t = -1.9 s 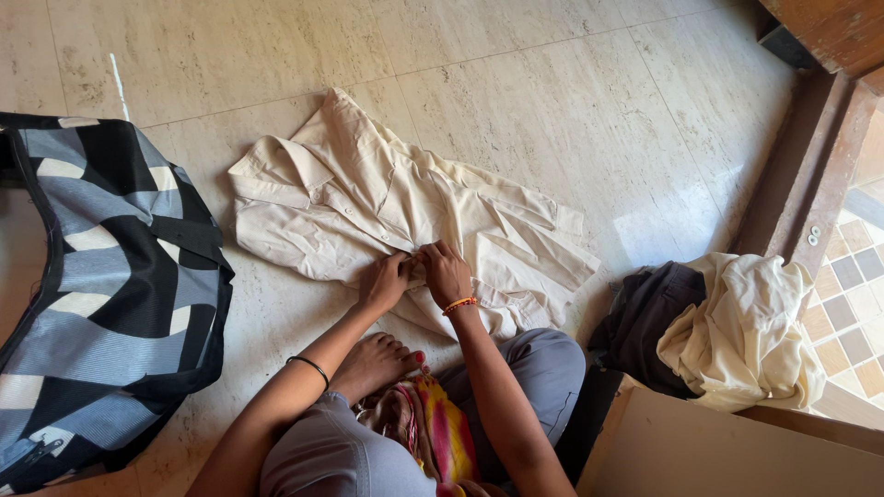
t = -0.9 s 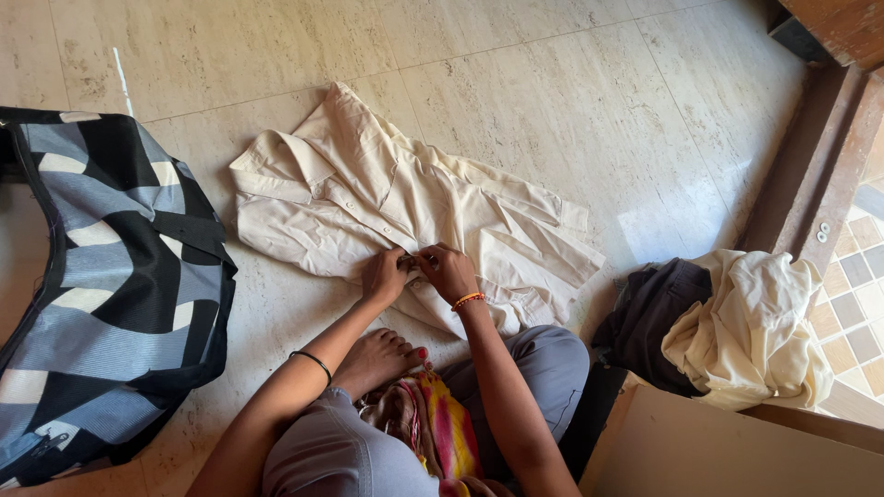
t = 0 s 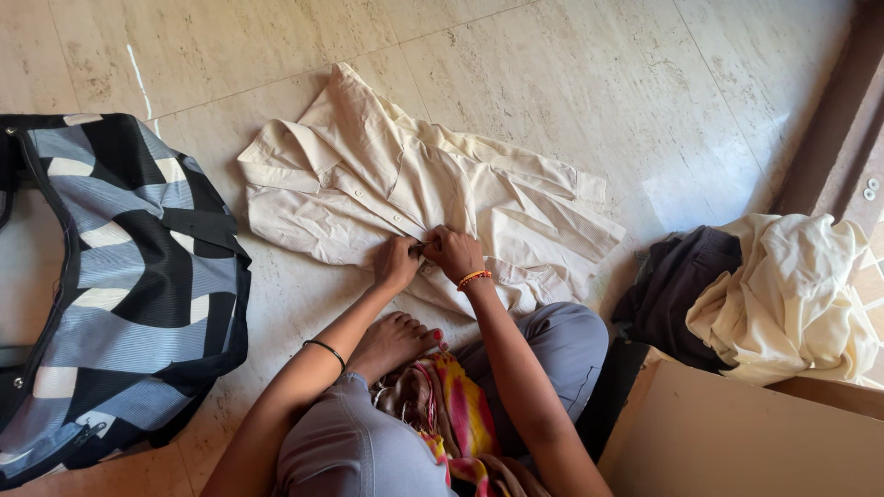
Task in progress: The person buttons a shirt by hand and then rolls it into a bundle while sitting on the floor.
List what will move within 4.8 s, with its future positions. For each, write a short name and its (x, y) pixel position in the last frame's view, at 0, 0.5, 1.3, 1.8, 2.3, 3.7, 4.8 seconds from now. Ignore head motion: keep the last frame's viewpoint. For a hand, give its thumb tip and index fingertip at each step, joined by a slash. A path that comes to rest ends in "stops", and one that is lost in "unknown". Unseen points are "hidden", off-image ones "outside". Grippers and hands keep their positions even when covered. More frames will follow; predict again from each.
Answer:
left hand: (415, 251)/(416, 245) (417, 246)/(425, 248) (403, 228)/(390, 220) (400, 230)/(399, 219) (410, 240)/(405, 238) (403, 249)/(403, 249) (409, 250)/(404, 249)
right hand: (428, 248)/(434, 241) (444, 229)/(441, 218) (451, 226)/(444, 229) (410, 240)/(414, 219) (423, 238)/(420, 231) (416, 240)/(417, 239) (416, 250)/(412, 244)

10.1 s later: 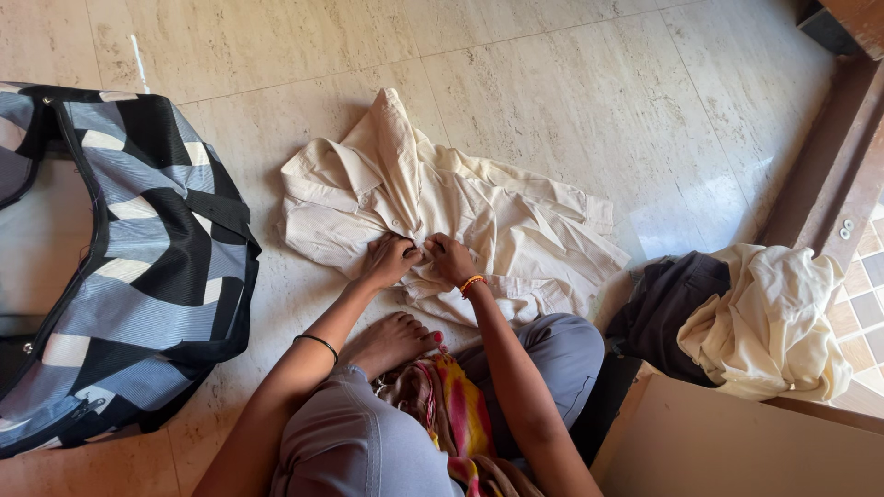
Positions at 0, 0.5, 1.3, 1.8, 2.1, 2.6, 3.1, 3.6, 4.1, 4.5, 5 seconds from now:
cream button-up shirt: (445, 214) (445, 215) (446, 209) (448, 209) (457, 217) (458, 223) (459, 225) (460, 222) (453, 217) (453, 221) (464, 219)
left hand: (421, 255)/(412, 255) (419, 254)/(413, 257) (412, 229)/(408, 225) (405, 228)/(400, 224) (409, 237)/(408, 230) (403, 244)/(411, 229) (407, 244)/(410, 236) (407, 245)/(409, 237) (406, 246)/(407, 235) (408, 244)/(404, 242) (391, 219)/(386, 223)
right hand: (427, 244)/(429, 246) (427, 244)/(425, 250) (448, 225)/(445, 214) (415, 242)/(412, 221) (424, 239)/(418, 229) (424, 242)/(421, 237) (420, 232)/(424, 234) (426, 230)/(429, 225) (424, 228)/(423, 220) (428, 230)/(424, 222) (422, 224)/(419, 216)

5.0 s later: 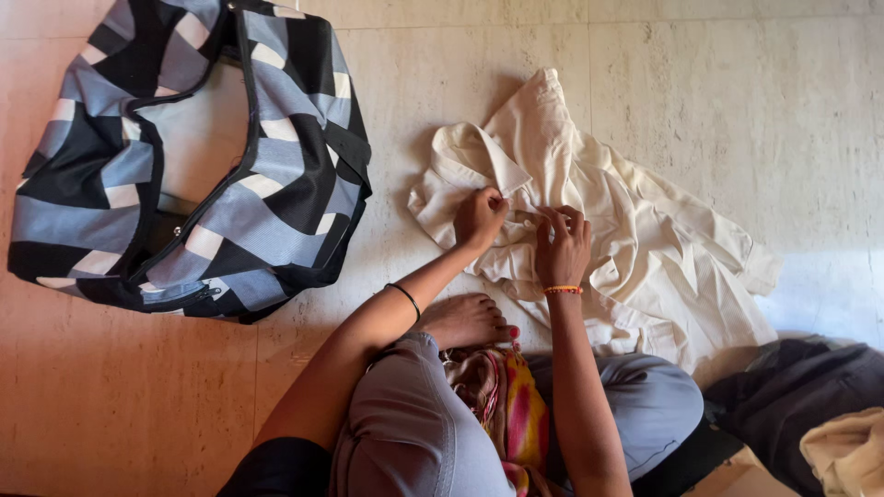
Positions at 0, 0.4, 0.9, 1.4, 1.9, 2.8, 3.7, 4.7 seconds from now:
cream button-up shirt: (587, 228) (590, 223) (602, 243) (599, 240) (595, 238) (591, 236) (595, 238) (590, 233)
left hand: (507, 203)/(500, 205) (530, 214)/(525, 211) (527, 226)/(520, 223) (529, 224)/(522, 214) (516, 227)/(519, 227) (517, 234)/(521, 227) (514, 235)/(527, 228) (522, 229)/(520, 234)
right hand: (540, 220)/(540, 211) (534, 220)/(543, 210) (532, 234)/(537, 222) (540, 226)/(540, 222) (544, 228)/(542, 223) (531, 233)/(535, 225) (539, 229)/(545, 225) (533, 235)/(535, 235)

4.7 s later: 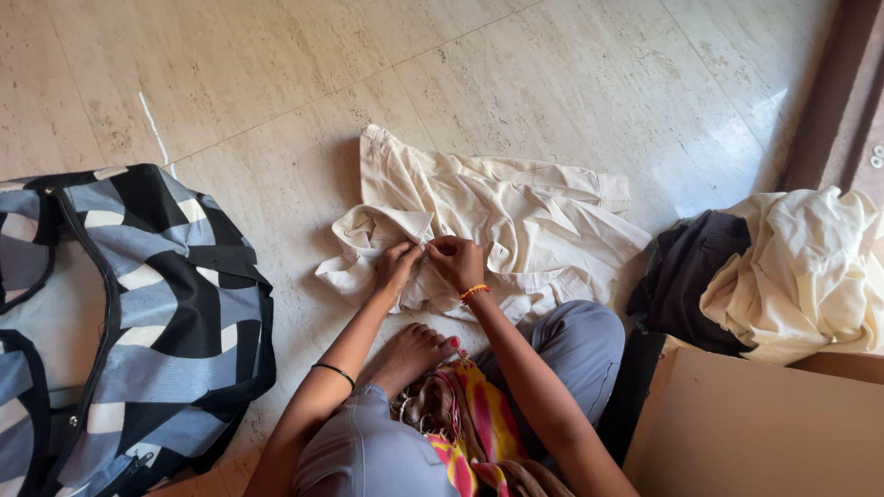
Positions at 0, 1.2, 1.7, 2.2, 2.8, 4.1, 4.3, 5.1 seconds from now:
cream button-up shirt: (477, 225) (473, 234) (472, 232) (472, 228) (470, 227) (466, 242) (467, 239) (465, 262)
left hand: (421, 249)/(422, 254) (420, 255)/(419, 254) (416, 264)/(419, 257) (417, 263)/(417, 256) (417, 270)/(416, 259) (410, 262)/(415, 232) (403, 238)/(416, 231) (393, 239)/(385, 221)
right hand: (431, 250)/(434, 249) (416, 267)/(426, 258) (418, 265)/(429, 258) (418, 267)/(428, 259) (422, 270)/(428, 260) (433, 273)/(425, 252) (424, 272)/(430, 256) (567, 161)/(556, 148)

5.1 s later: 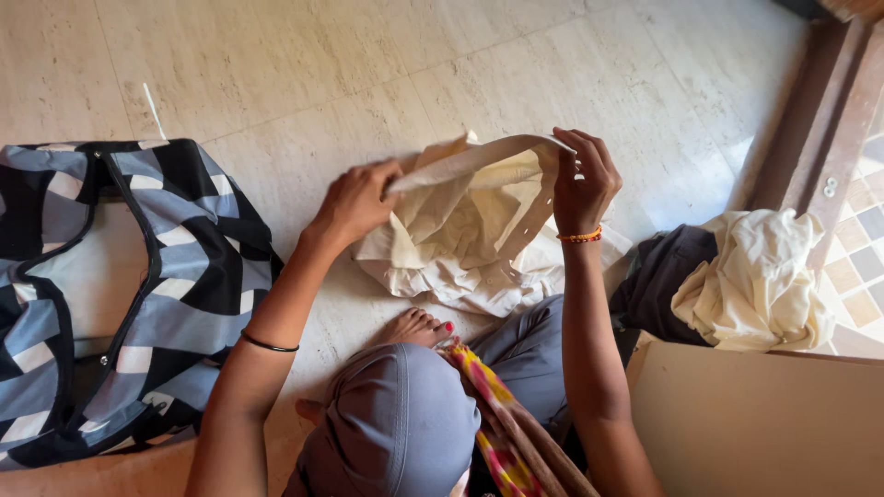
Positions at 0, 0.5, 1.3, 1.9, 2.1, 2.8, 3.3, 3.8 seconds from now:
cream button-up shirt: (477, 228) (508, 226) (480, 231) (473, 153) (489, 162) (641, 161) (749, 289) (726, 301)
left hand: (412, 207)/(406, 192) (518, 173)/(513, 161) (483, 199)/(452, 149) (413, 127)/(426, 110) (464, 146)/(482, 127) (530, 188)/(500, 166) (589, 266)/(587, 258) (655, 295)/(733, 261)
right hand: (569, 141)/(561, 128) (477, 180)/(524, 120) (392, 323)/(448, 315) (589, 249)/(700, 231) (451, 274)/(535, 214) (712, 213)/(731, 187) (707, 324)/(747, 346) (756, 364)/(770, 359)

